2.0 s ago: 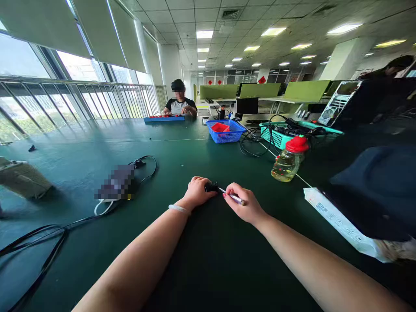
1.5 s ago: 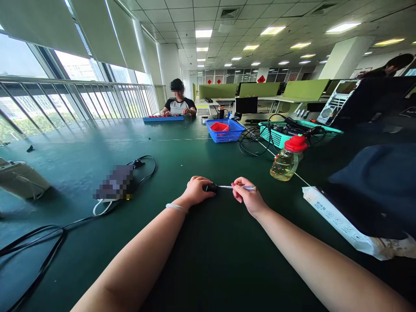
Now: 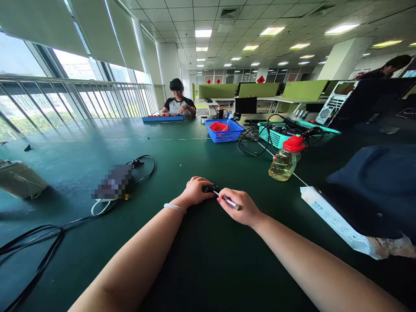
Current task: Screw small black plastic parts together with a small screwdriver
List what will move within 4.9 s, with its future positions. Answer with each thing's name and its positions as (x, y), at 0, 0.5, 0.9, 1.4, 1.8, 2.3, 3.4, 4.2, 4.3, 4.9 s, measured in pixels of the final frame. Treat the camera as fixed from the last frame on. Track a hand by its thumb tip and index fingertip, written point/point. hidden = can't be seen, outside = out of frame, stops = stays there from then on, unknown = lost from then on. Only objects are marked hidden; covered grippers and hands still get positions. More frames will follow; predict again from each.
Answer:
small silver screwdriver: (229, 201) (235, 183) (236, 184) (238, 183) (231, 189) (231, 187) (224, 192) (228, 186) (231, 183) (263, 182)
left hand: (215, 195)/(213, 186) (213, 197)/(216, 186) (214, 198)/(215, 187) (215, 198)/(215, 188) (215, 199)/(215, 187) (215, 199)/(214, 187) (217, 199)/(213, 189) (216, 193)/(216, 183) (216, 190)/(217, 180) (204, 185)/(206, 182)
right hand: (220, 199)/(221, 204) (228, 185)/(228, 183) (231, 179)/(229, 183) (233, 180)/(231, 184) (228, 189)/(227, 192) (228, 188)/(229, 178) (224, 192)/(219, 185) (231, 183)/(229, 178) (235, 179)/(235, 174) (276, 174)/(280, 168)

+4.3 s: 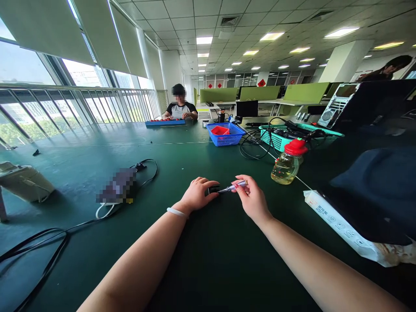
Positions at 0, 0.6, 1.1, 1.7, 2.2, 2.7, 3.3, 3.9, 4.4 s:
small silver screwdriver: (233, 187) (265, 186) (253, 182) (250, 200) (250, 197) (251, 196) (251, 198) stops
black mouse-shaped plastic housing: (214, 191) (213, 194) (218, 195) (226, 202) (228, 208) (142, 229) (108, 232) stops
left hand: (218, 194)/(219, 184) (206, 189)/(207, 186) (224, 200)/(223, 189) (230, 206)/(232, 199) (233, 212)/(235, 207) (148, 231)/(151, 223) (106, 203)/(104, 198) (103, 217)/(106, 216) (107, 216)/(106, 218)
right hand: (236, 183)/(236, 178) (277, 178)/(281, 172) (258, 174)/(261, 169) (246, 179)/(245, 175) (250, 177)/(251, 172) (251, 178)/(251, 174) (248, 180)/(247, 176) stops

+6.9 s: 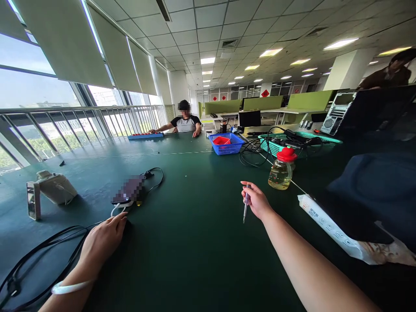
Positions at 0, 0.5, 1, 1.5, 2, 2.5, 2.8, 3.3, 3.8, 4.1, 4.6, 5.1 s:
black mouse-shaped plastic housing: hidden hidden (118, 228) (120, 225) (125, 226) hidden hidden hidden hidden hidden hidden (132, 222)
left hand: (125, 219)/(125, 212) (126, 220)/(127, 215) (116, 231)/(119, 220) (114, 225)/(115, 218) (120, 219)/(124, 212) (132, 218)/(140, 210) (128, 221)/(136, 211) (127, 219)/(131, 210) (131, 217)/(134, 209) (122, 212)/(128, 205) (132, 216)/(136, 210) (137, 216)/(137, 203)

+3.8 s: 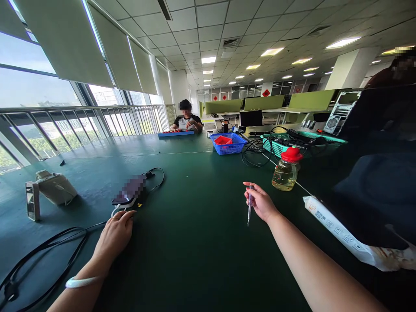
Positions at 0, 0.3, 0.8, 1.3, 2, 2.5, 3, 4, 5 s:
small silver screwdriver: (250, 205) (250, 206) (250, 206) (250, 206) (249, 206) (250, 207) (249, 205) (226, 206) (215, 226)
black mouse-shaped plastic housing: hidden hidden hidden (132, 224) (131, 223) (132, 222) (130, 223) (216, 205) (213, 203)
left hand: (131, 218)/(134, 210) (122, 213)/(129, 206) (133, 217)/(137, 211) (137, 218)/(137, 204) (137, 221)/(136, 209) (138, 220)/(134, 209) (138, 220)/(134, 210) (219, 209)/(223, 197) (216, 208)/(216, 196)
right hand: (245, 188)/(244, 184) (245, 189)/(244, 184) (244, 189)/(243, 184) (244, 189)/(243, 184) (244, 189)/(243, 184) (244, 189)/(243, 184) (245, 189)/(244, 184) (222, 205)/(219, 205) (201, 232)/(213, 238)

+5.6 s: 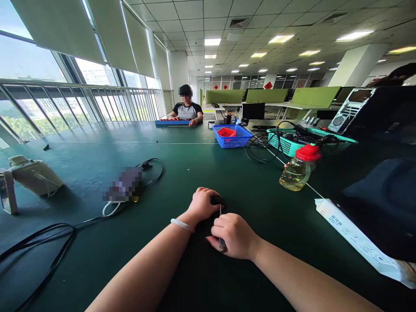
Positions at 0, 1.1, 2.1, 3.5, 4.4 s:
small silver screwdriver: (221, 228) (231, 221) (232, 218) (246, 197) (244, 196)
right hand: (210, 234)/(219, 241) (226, 212)/(228, 222) (227, 210)/(229, 222) (242, 184)/(242, 197) (242, 184)/(241, 196)

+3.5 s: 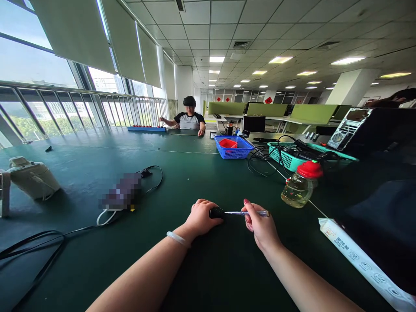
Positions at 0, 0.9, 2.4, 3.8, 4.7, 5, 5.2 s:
small silver screwdriver: (248, 213) (245, 212) (246, 212) (224, 236) (228, 227) (231, 219) (235, 213)
left hand: (221, 221)/(220, 210) (221, 221)/(221, 210) (222, 221)/(221, 210) (215, 215)/(216, 206) (217, 215)/(216, 207) (219, 217)/(219, 208) (217, 220)/(221, 208)
right hand: (244, 199)/(243, 212) (244, 199)/(242, 211) (248, 198)/(243, 211) (220, 234)/(217, 237) (225, 225)/(221, 228) (227, 220)/(223, 217) (232, 213)/(228, 210)

